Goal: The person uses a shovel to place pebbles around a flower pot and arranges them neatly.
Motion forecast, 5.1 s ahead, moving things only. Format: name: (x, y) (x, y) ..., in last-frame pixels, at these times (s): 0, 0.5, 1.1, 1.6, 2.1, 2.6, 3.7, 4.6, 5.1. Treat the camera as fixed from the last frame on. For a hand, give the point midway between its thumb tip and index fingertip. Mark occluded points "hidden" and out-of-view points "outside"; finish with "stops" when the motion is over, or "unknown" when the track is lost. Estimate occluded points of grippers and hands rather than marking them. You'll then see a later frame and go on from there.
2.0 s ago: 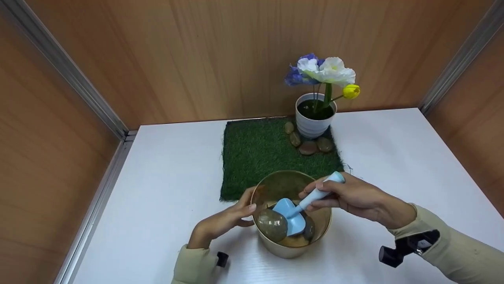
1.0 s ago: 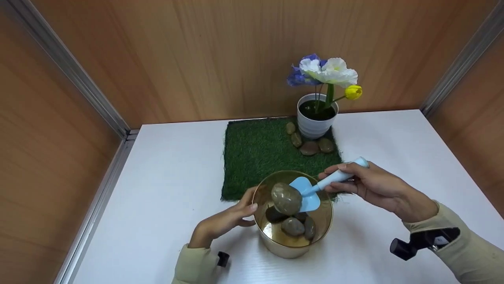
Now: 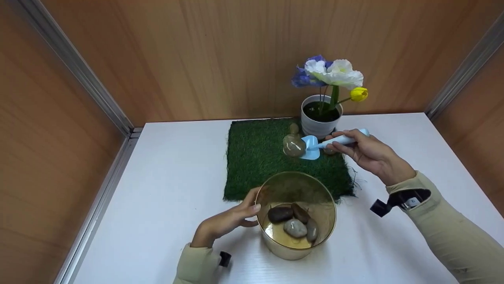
light blue toy shovel: (324, 144) (315, 142) (309, 141) (303, 141) (303, 138) (305, 141) (327, 146) (308, 197) (306, 204)
round olive-brown pebble: (294, 146) (290, 140) (285, 138) (282, 135) (280, 131) stops
right hand: (335, 133) (324, 133) (314, 136) (309, 135) (309, 131) (313, 133) (342, 136) (306, 193) (296, 208)

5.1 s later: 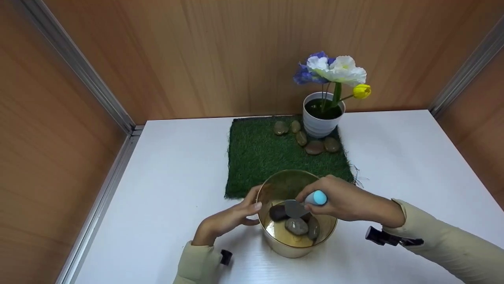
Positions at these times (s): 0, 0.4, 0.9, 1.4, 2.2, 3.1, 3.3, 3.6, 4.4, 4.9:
light blue toy shovel: (308, 202) (306, 207) (302, 216) (301, 218) (300, 218) (299, 215) (300, 212) (304, 210) (308, 207) (308, 206)
pale gray pebble: (296, 226) (297, 229) (293, 240) (292, 244) hidden hidden (287, 243) (286, 240) (283, 234) (281, 226)
right hand: (297, 206) (296, 212) (291, 219) (291, 221) (291, 220) (290, 211) (293, 206) (301, 198) (313, 189) (315, 186)

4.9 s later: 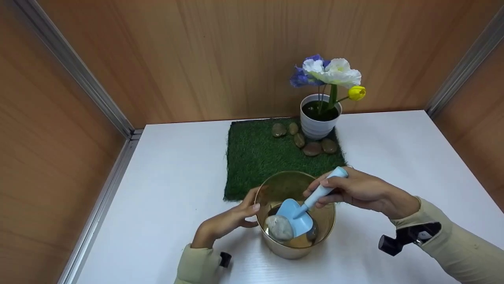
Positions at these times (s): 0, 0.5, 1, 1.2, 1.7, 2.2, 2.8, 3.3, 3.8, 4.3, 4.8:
light blue toy shovel: (306, 207) (307, 201) (322, 163) (323, 151) (315, 147) (311, 148) (310, 148) (314, 150) (327, 145) (327, 163) (310, 188)
pale gray pebble: (279, 227) (280, 217) (293, 173) (294, 158) (291, 149) (287, 148) stops
right hand: (312, 187) (316, 181) (334, 145) (335, 137) (324, 135) (316, 140) (313, 140) (320, 140) (337, 135) (340, 149) (308, 185)

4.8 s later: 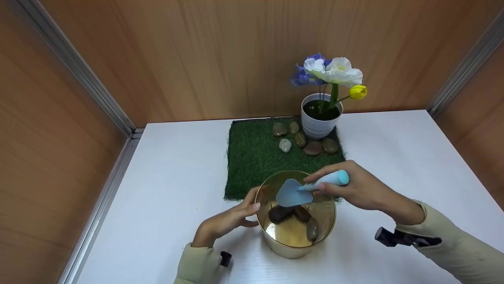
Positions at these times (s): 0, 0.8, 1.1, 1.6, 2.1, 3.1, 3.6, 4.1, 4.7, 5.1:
light blue toy shovel: (310, 187) (294, 202) (295, 206) (294, 211) (293, 214) (294, 214) (293, 215) (293, 212) (298, 210) (301, 208)
dark oblong pebble: (280, 213) (280, 214) (280, 229) (280, 237) (281, 240) (281, 240) (282, 240) (281, 239) (280, 237) (280, 235)
right hand: (309, 184) (284, 209) (285, 209) (284, 211) (284, 211) (284, 211) (283, 212) (284, 208) (293, 197) (299, 192)

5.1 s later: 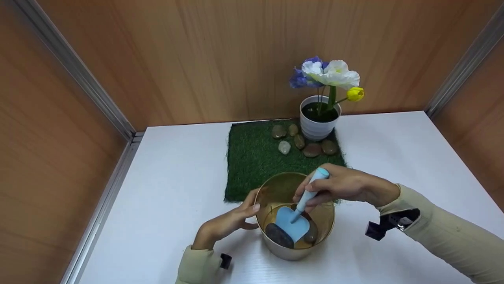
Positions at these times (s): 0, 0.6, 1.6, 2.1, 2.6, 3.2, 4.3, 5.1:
light blue toy shovel: (300, 209) (303, 207) (310, 196) (317, 177) (325, 153) (323, 150) (322, 154) (334, 147)
dark oblong pebble: (280, 236) (279, 233) (283, 215) (288, 190) (294, 160) (296, 154) (295, 157) (295, 159)
right hand: (298, 193) (305, 188) (316, 177) (326, 157) (336, 137) (333, 138) (325, 144) (339, 136)

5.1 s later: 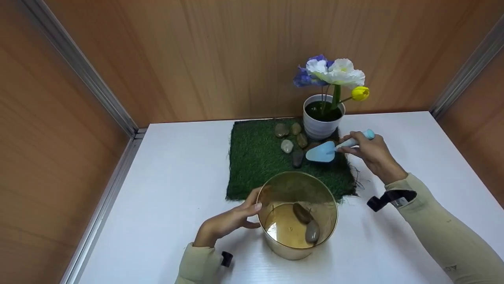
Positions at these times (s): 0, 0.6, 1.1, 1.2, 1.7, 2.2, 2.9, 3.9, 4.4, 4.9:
light blue toy shovel: (338, 147) (344, 150) (326, 173) (321, 184) (315, 210) (314, 217) (310, 216) (302, 221) (300, 218) (302, 215)
gray-brown oval pebble: (312, 231) (312, 231) (312, 231) (312, 231) (312, 231) (312, 233) (305, 242) (299, 246) (296, 246) (293, 245)
right hand: (343, 136) (355, 136) (333, 162) (325, 175) (308, 214) (306, 225) (301, 219) (293, 223) (292, 215) (295, 207)

